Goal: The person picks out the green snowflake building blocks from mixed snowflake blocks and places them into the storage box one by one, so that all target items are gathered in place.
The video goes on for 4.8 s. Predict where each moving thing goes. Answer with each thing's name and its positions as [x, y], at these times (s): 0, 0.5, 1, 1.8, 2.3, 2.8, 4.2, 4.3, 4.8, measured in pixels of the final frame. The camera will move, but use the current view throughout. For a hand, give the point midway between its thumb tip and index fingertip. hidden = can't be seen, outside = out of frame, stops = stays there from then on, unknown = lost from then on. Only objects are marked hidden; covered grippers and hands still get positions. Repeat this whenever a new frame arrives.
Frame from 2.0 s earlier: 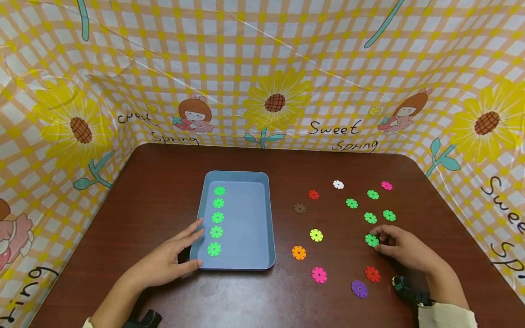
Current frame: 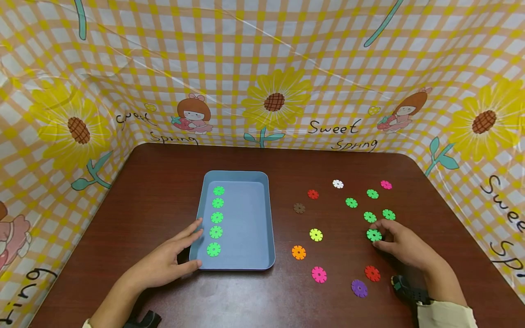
green snowflake block: [374, 235] [357, 222] [333, 207] [307, 188] [288, 184] [269, 180] [234, 186] [233, 188] [231, 190]
right hand: [381, 235] [366, 223] [345, 208] [319, 191] [300, 187] [281, 182] [247, 187] stops

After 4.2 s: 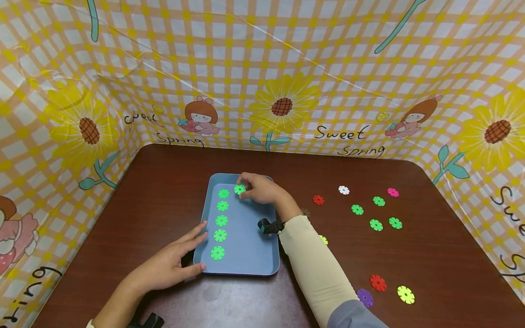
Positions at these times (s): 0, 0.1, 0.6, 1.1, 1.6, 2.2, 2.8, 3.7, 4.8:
right hand: [252, 190] [252, 191] [250, 193] [251, 193] [251, 193] [251, 193] [277, 185] [351, 202] [385, 221]

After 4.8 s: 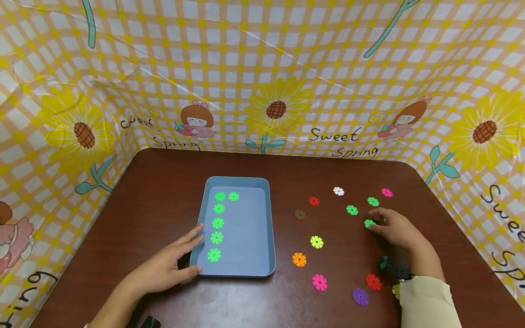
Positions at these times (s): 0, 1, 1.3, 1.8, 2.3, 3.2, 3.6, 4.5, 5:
green snowflake block: [370, 224] [370, 224] [369, 224] [369, 224] [367, 223] [366, 224] [366, 224] [357, 219] [342, 216]
right hand: [379, 220] [378, 223] [376, 223] [376, 223] [374, 223] [373, 224] [373, 224] [366, 219] [353, 217]

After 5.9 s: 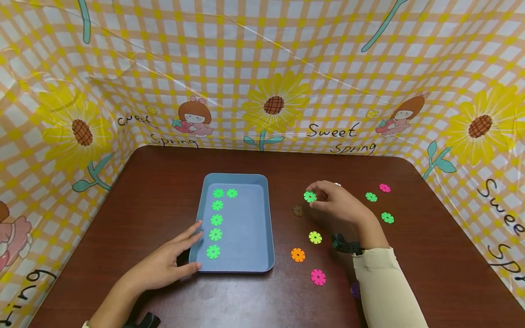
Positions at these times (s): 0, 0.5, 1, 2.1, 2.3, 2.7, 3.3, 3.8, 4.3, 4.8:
green snowflake block: [310, 196] [287, 191] [268, 188] [239, 190] [234, 193] [232, 200] [231, 204] stops
right hand: [321, 198] [299, 193] [281, 191] [252, 192] [248, 195] [245, 201] [245, 205] [245, 206] [245, 204] [255, 195]

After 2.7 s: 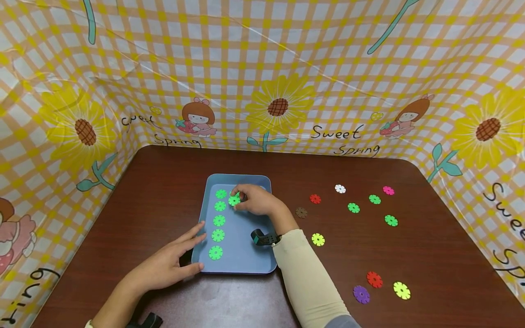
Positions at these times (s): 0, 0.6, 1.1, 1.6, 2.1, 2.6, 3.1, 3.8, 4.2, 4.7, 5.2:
right hand: [247, 202] [247, 206] [248, 207] [248, 205] [258, 196] [274, 193] [306, 192] [337, 201] [351, 201] [363, 205] [363, 206]

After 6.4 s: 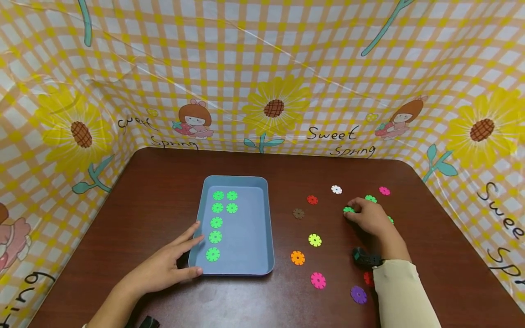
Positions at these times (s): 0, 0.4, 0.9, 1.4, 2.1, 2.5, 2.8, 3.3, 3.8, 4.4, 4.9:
green snowflake block: [349, 210] [345, 208] [328, 199] [306, 197] [282, 195] [269, 191] [258, 194] [244, 196] [233, 205] [229, 218] [230, 219]
right hand: [358, 210] [354, 208] [337, 200] [317, 199] [294, 197] [279, 194] [269, 196] [255, 198] [245, 205] [242, 219] [244, 221]

